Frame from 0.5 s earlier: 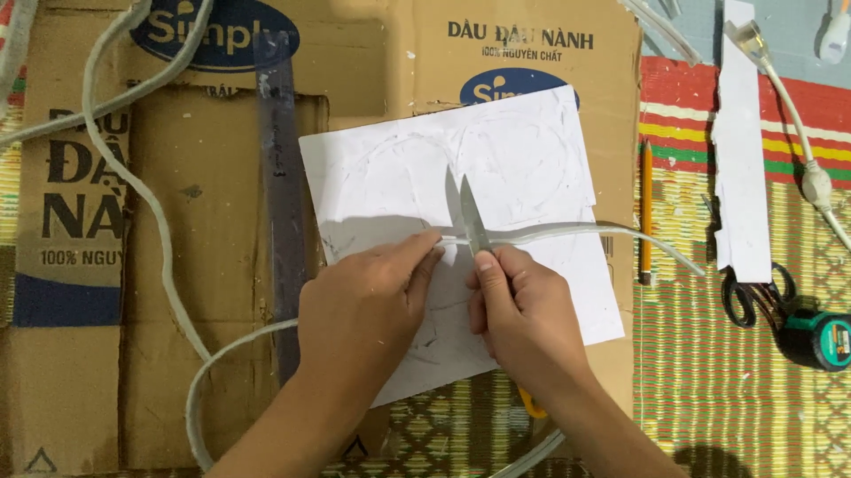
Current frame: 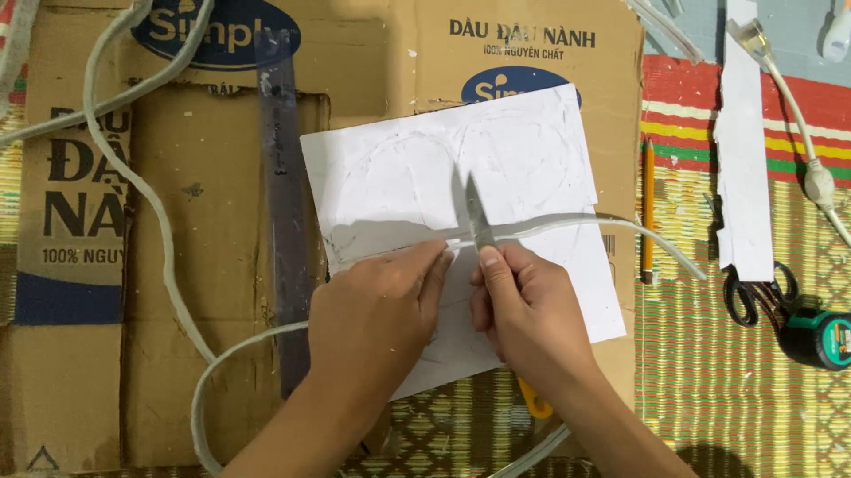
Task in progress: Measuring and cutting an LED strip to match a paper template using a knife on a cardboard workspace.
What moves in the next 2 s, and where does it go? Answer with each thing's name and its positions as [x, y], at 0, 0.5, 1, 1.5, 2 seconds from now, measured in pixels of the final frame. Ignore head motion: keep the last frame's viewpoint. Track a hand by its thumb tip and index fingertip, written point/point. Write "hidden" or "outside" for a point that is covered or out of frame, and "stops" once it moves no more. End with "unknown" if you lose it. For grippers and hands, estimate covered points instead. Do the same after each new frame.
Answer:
left hand: [445, 256]/[440, 261] [443, 259]/[437, 256] [440, 256]/[432, 266] [440, 257]/[428, 281] [439, 257]/[429, 272]

